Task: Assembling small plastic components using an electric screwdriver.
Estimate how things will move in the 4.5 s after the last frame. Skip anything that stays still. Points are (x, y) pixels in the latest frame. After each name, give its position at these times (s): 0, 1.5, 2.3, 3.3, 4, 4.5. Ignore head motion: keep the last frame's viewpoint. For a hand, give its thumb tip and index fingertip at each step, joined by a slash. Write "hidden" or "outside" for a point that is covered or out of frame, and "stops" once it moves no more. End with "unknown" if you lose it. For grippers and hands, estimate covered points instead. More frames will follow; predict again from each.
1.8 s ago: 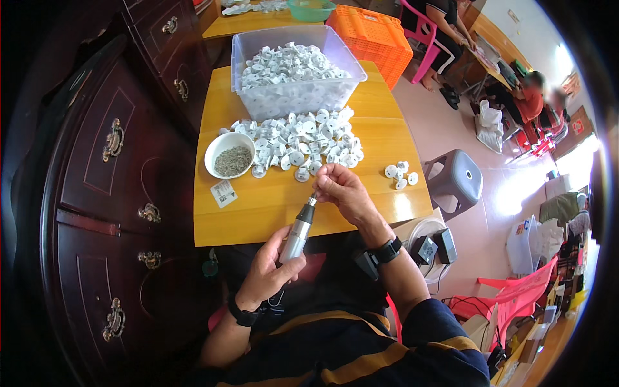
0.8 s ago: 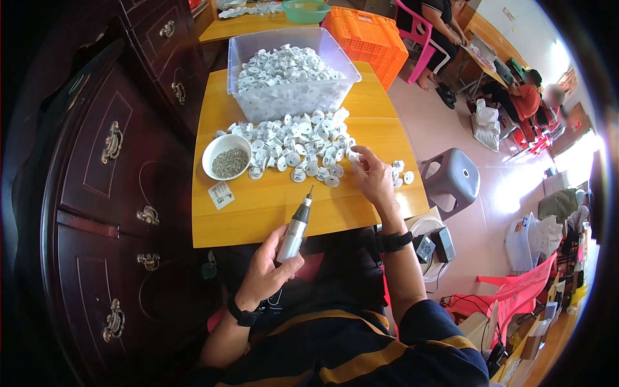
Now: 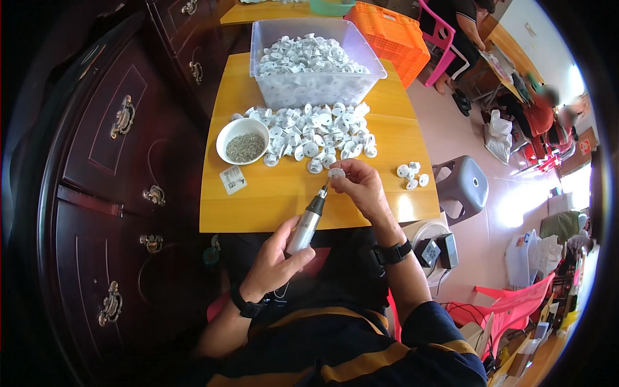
small white plastic component: (337, 174) (330, 181) (398, 172) hidden hidden hidden
right hand: (334, 176)/(330, 169) (326, 184)/(325, 175) (398, 168)/(396, 162) (253, 146)/(254, 140) (243, 142)/(244, 142) (271, 134)/(272, 136)

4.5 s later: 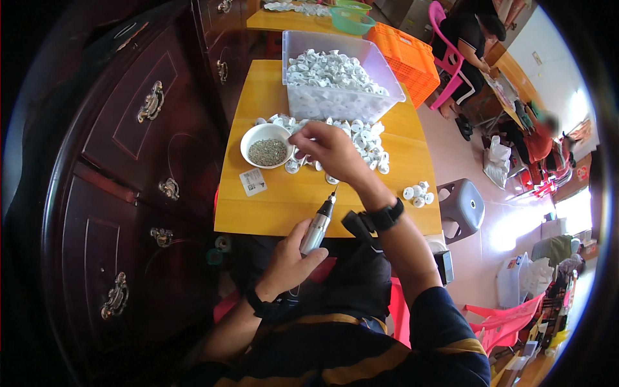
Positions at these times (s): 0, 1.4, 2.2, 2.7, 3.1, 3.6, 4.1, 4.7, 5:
silver electric screwdriver: (318, 226) (330, 238) (328, 237) (323, 233) stops
small white plastic component: (332, 179) hidden hidden (363, 189) (358, 191) (354, 193) (352, 195) stops
left hand: (325, 253)/(314, 225) (332, 263)/(329, 233) (332, 264)/(327, 233) (329, 257)/(320, 228) (330, 260)/(323, 230) unknown
right hand: (296, 142)/(296, 144) (357, 192)/(355, 188) (359, 190)/(356, 187) (356, 195)/(362, 184) (351, 195)/(355, 188) (350, 195)/(349, 187) (346, 197)/(344, 189) (343, 201)/(344, 192) (342, 202)/(342, 194)

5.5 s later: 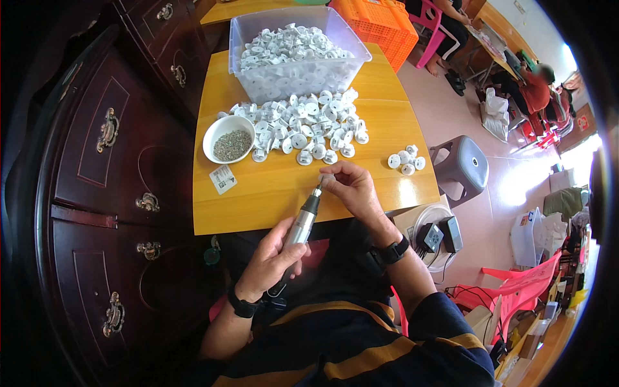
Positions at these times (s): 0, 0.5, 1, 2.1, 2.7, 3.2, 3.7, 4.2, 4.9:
small white plastic component: (327, 179) (361, 170) hidden hidden hidden (383, 176) stops
right hand: (323, 182)/(321, 174) (366, 165)/(363, 160) (318, 144)/(313, 134) (240, 143)/(240, 137) (323, 152)/(318, 150) (329, 163)/(325, 161) (327, 168)/(323, 164) (327, 167)/(325, 164) (343, 158)/(347, 146)

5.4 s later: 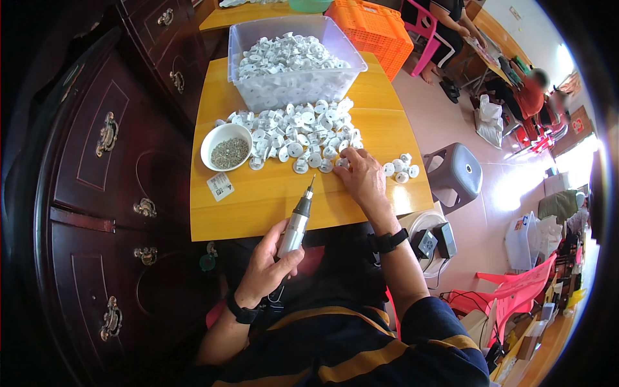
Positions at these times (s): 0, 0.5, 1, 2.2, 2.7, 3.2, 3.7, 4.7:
silver electric screwdriver: (296, 227) (295, 228) (298, 228) (297, 228) (288, 222) stops
small white plastic component: (342, 163) (353, 158) (328, 172) (320, 181) (333, 168) (354, 178) stops
left hand: (303, 252)/(296, 222) (304, 253)/(296, 222) (305, 254)/(298, 223) (300, 250)/(296, 224) (294, 241)/(290, 213) (292, 239)/(287, 212) (291, 237)/(287, 212) (295, 240)/(289, 214)
right hand: (339, 168)/(344, 154) (351, 159)/(345, 150) (325, 174)/(321, 166) (315, 185)/(314, 177) (329, 170)/(326, 164) (351, 195)/(350, 187) (314, 260)/(312, 259) (306, 275)/(302, 276)

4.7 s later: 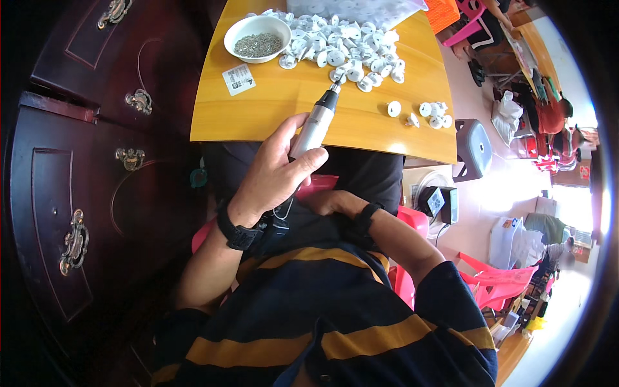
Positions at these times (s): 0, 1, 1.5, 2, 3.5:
silver electric screwdriver: (315, 125) (332, 152) (327, 161) (246, 105) (319, 147)
left hand: (325, 151)/(317, 123) (331, 180)/(329, 138) (324, 199)/(324, 149) (258, 137)/(247, 98) (320, 192)/(312, 133)
right hand: (305, 205)/(300, 206) (330, 246)/(326, 243) (334, 231)/(327, 226) (295, 44)/(298, 44) (364, 94)/(358, 94)

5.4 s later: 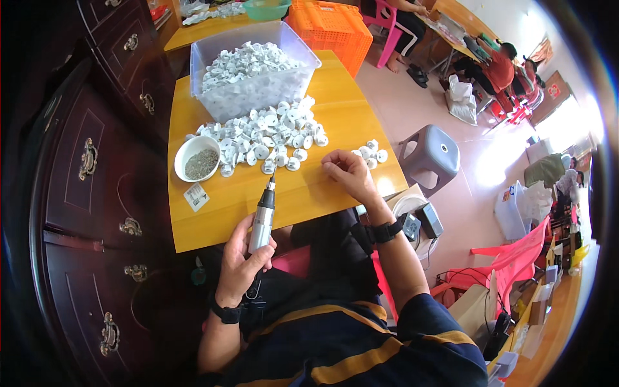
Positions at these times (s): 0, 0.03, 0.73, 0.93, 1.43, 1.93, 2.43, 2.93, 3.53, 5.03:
silver electric screwdriver: (262, 222) (263, 222) (264, 222) (267, 223) (276, 227) (279, 229) (280, 229) (279, 228) (279, 231) (274, 226)
small white plastic component: hidden hidden (335, 165) (332, 165) (306, 176) (303, 179) (302, 181) (301, 181) (301, 185) hidden
left hand: (272, 248)/(260, 213) (273, 247)/(261, 213) (274, 246)/(264, 213) (276, 248)/(268, 216) (285, 250)/(276, 220) (289, 252)/(280, 222) (289, 253)/(280, 224) (290, 251)/(281, 223) (286, 251)/(282, 225) (284, 247)/(276, 220)
right hand: (325, 166)/(324, 165) (328, 165)/(326, 164) (342, 155)/(344, 151) (331, 167)/(331, 157) (305, 179)/(304, 171) (303, 181)/(301, 176) (301, 181)/(300, 176) (301, 184)/(300, 176) (301, 188)/(299, 180) (335, 124)/(332, 112)

